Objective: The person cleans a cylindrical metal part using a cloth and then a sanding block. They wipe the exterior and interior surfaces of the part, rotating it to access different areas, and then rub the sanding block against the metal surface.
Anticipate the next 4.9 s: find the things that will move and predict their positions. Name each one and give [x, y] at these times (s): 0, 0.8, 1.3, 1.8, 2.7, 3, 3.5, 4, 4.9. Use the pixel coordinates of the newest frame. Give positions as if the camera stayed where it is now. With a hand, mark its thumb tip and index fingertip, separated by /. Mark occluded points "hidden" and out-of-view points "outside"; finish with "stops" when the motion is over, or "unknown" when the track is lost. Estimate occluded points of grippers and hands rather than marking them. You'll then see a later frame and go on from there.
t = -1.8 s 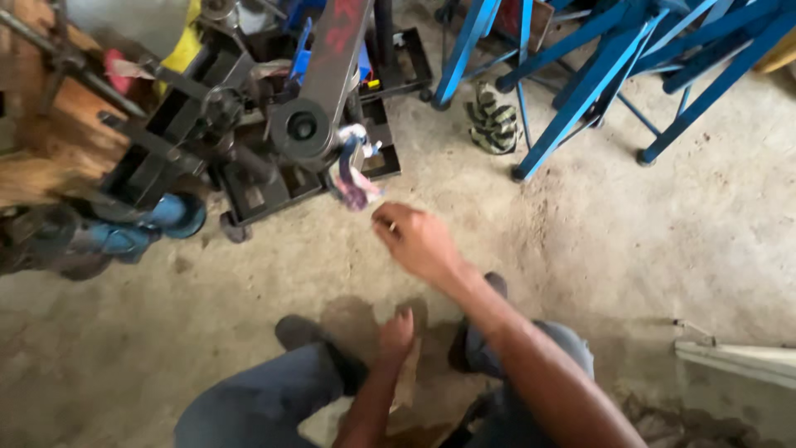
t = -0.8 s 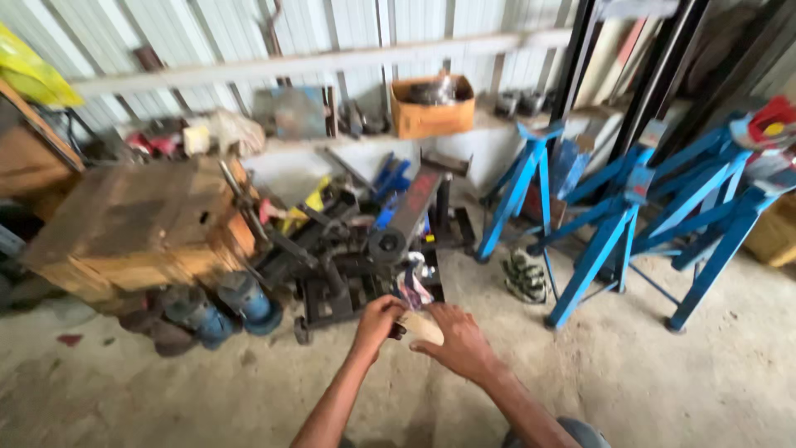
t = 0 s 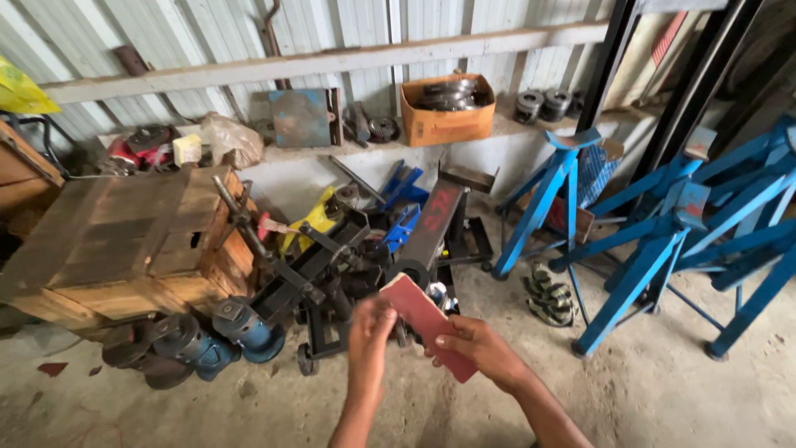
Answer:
red sandpaper piece: [448, 351] [451, 392] [452, 386] [452, 364] [461, 329] [444, 338] [460, 324] [482, 312] [485, 308]
red sandpaper piece: [407, 299] [423, 396] [421, 389] [415, 370] [313, 323] [267, 291] stops
left hand: [390, 308]/[387, 296] [431, 385]/[432, 381] [434, 371]/[432, 375] [425, 346]/[426, 349] [305, 311]/[311, 312] [255, 276]/[246, 277] [322, 274]/[291, 254] [415, 309]/[368, 288] [393, 293]/[404, 275]
right hand: [440, 339]/[433, 337] [444, 388]/[445, 388] [441, 380]/[439, 381] [440, 353]/[442, 364] [453, 315]/[451, 314] [436, 327]/[434, 327] [459, 307]/[452, 305] [485, 297]/[480, 295] [490, 293]/[479, 285]

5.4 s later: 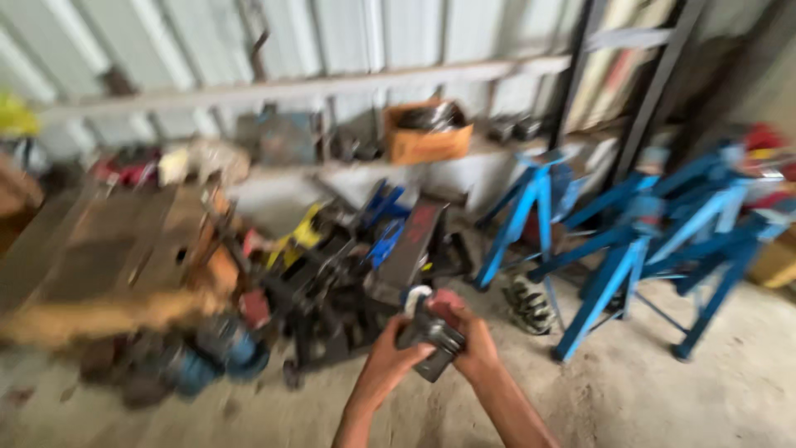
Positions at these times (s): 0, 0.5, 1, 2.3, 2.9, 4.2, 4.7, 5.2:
metal piston: [432, 342] [429, 315] [393, 304] [399, 312] [422, 320] [458, 277] [400, 283] [394, 308]
red sandpaper piece: [446, 305] [434, 304] [423, 302] [442, 286] hidden hidden [459, 247] [427, 316]
left hand: [425, 345]/[418, 321] [428, 314]/[400, 278] [378, 301]/[376, 294] [386, 304]/[381, 291] [413, 299]/[419, 284] [433, 264]/[431, 249] [376, 274]/[375, 262] [380, 302]/[375, 294]
right hand: [455, 307]/[442, 299] [454, 314]/[444, 298] [427, 290]/[421, 283] [451, 277]/[447, 273] [741, 369]/[751, 367] outside [472, 237]/[468, 227] [432, 306]/[425, 295]

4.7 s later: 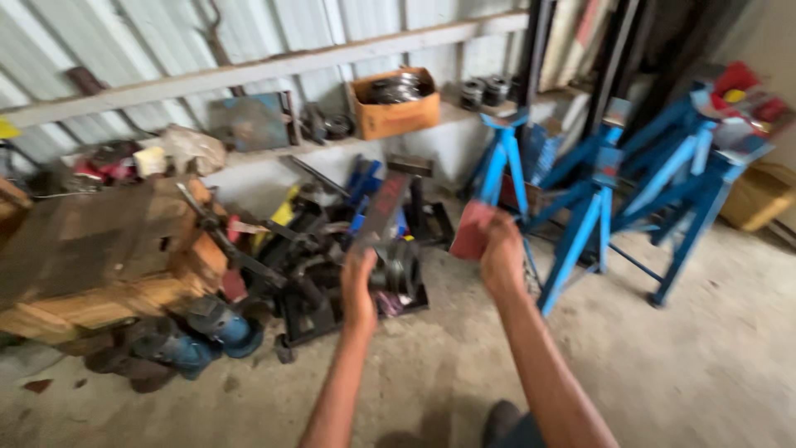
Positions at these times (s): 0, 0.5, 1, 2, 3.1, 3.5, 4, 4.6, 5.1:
metal piston: [392, 268] [388, 295] [389, 283] [333, 276] [384, 306] [385, 300] [382, 297] [366, 283] [342, 295]
red sandpaper piece: [473, 230] [433, 306] [451, 289] [387, 271] [375, 282] stops
green and black striped cloth: [520, 277] [520, 277] [520, 277] [520, 277] [520, 277] [526, 260] [514, 268] [385, 272] [383, 287]
left hand: [368, 254]/[371, 239] [372, 283]/[371, 273] [378, 292]/[370, 261] [306, 278]/[321, 266] [378, 283]/[375, 273] [389, 278]/[388, 271] [368, 285]/[372, 277] [369, 284]/[350, 269] [327, 290]/[322, 280]
right hand: [487, 222]/[484, 210] [432, 293]/[426, 280] [450, 277]/[446, 270] [381, 255]/[386, 252] [576, 309]/[575, 312] [530, 297]/[533, 282] [556, 282]/[553, 279] [391, 282]/[393, 266] [414, 241]/[400, 246]

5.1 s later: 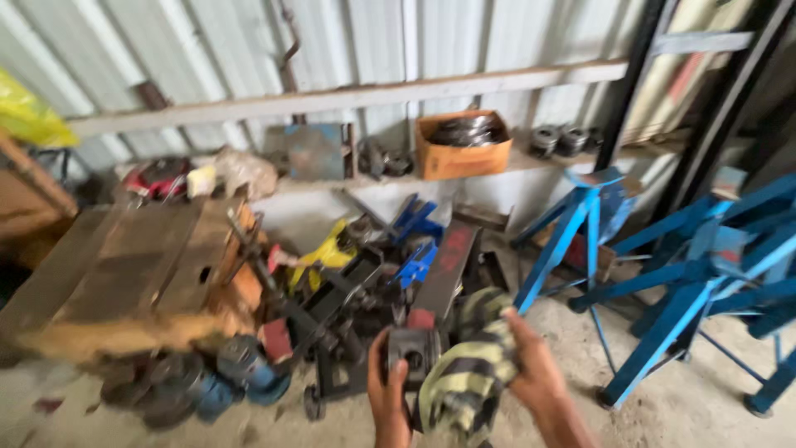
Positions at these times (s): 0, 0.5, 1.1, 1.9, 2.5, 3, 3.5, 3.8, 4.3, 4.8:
metal piston: [410, 357] [441, 358] [422, 348] [449, 373] [487, 413] [415, 365] [418, 361] [436, 380] [427, 365] [412, 358]
green and black striped cloth: [470, 367] [485, 374] [475, 358] [507, 382] [542, 375] [468, 367] [484, 342] [464, 364] [502, 381] [477, 425]
left hand: [397, 351]/[387, 332] [449, 366]/[422, 331] [392, 343]/[403, 331] [472, 395]/[424, 345] [473, 420]/[470, 359] [387, 357]/[408, 349] [374, 351]/[407, 339] [407, 359]/[431, 355] [388, 351]/[416, 344] [381, 351]/[395, 338]
right hand: [502, 310]/[484, 311] [488, 373]/[491, 344] [474, 392]/[460, 383] [496, 369]/[498, 347] [553, 335]/[525, 324] [470, 417]/[449, 394] [522, 360]/[515, 319] [473, 376]/[462, 346] [499, 363]/[499, 342] [456, 394]/[456, 380]

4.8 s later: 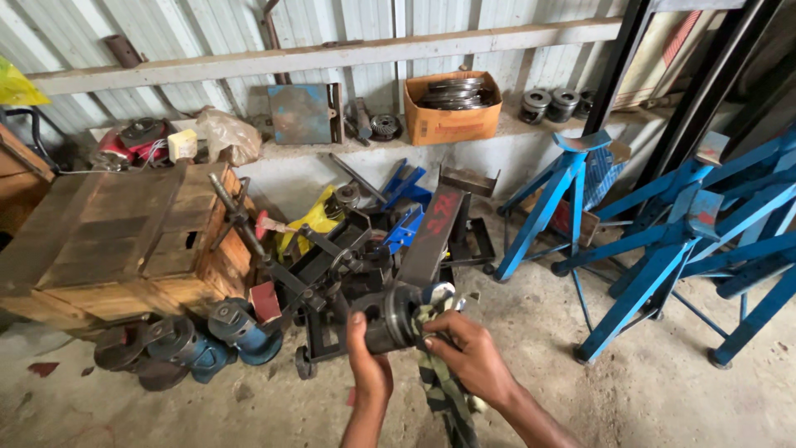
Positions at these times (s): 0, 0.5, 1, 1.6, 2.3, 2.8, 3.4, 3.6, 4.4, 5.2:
metal piston: [386, 319] [413, 331] [412, 331] [408, 330] [419, 329] [406, 324] [408, 328] [413, 330] [379, 315] [399, 325]
green and black striped cloth: [444, 361] [470, 359] [453, 369] [449, 371] [457, 355] [442, 366] [445, 371] [458, 362] [481, 357] [435, 349]
left hand: [355, 317]/[367, 304] [389, 321]/[403, 309] [391, 320]/[404, 306] [386, 319]/[395, 302] [390, 317]/[404, 304] [384, 316]/[396, 305] [388, 314]/[393, 303] [390, 318]/[398, 303] [348, 314]/[358, 292] [385, 320]/[382, 303]
right hand: [430, 343]/[429, 331] [450, 312]/[452, 303] [442, 323]/[446, 313] [441, 327]/[444, 319] [449, 312]/[452, 302] [439, 325]/[441, 313] [443, 322]/[446, 315] [450, 309]/[453, 306] [488, 313]/[477, 313] [433, 333]/[440, 318]

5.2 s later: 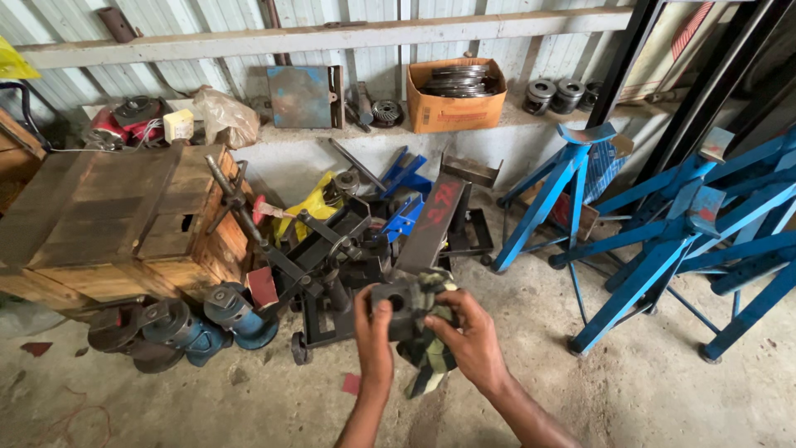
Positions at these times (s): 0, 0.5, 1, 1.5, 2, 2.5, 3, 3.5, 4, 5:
metal piston: [396, 311] [406, 314] [390, 309] [409, 316] [400, 307] [396, 308] [399, 312] [340, 291] [318, 291] [303, 318]
green and black striped cloth: [432, 336] [448, 346] [432, 307] [453, 306] [444, 321] [431, 327] [444, 349] [460, 277] [398, 193] [302, 231]
left hand: [382, 306]/[379, 289] [409, 313]/[384, 292] [359, 300]/[382, 297] [368, 297]/[407, 291] [380, 300]/[382, 285] [410, 310]/[380, 278] [424, 319]/[389, 282] [327, 284]/[309, 272] [299, 288]/[288, 279] [279, 317]/[280, 311]
right hand: [430, 320]/[437, 305] [446, 303]/[458, 291] [418, 335]/[432, 315] [462, 286]/[470, 272] [452, 306]/[457, 283] [428, 333]/[432, 280] [439, 327]/[432, 283] [485, 263]/[482, 232] [406, 173]/[416, 146] [345, 390]/[346, 382]

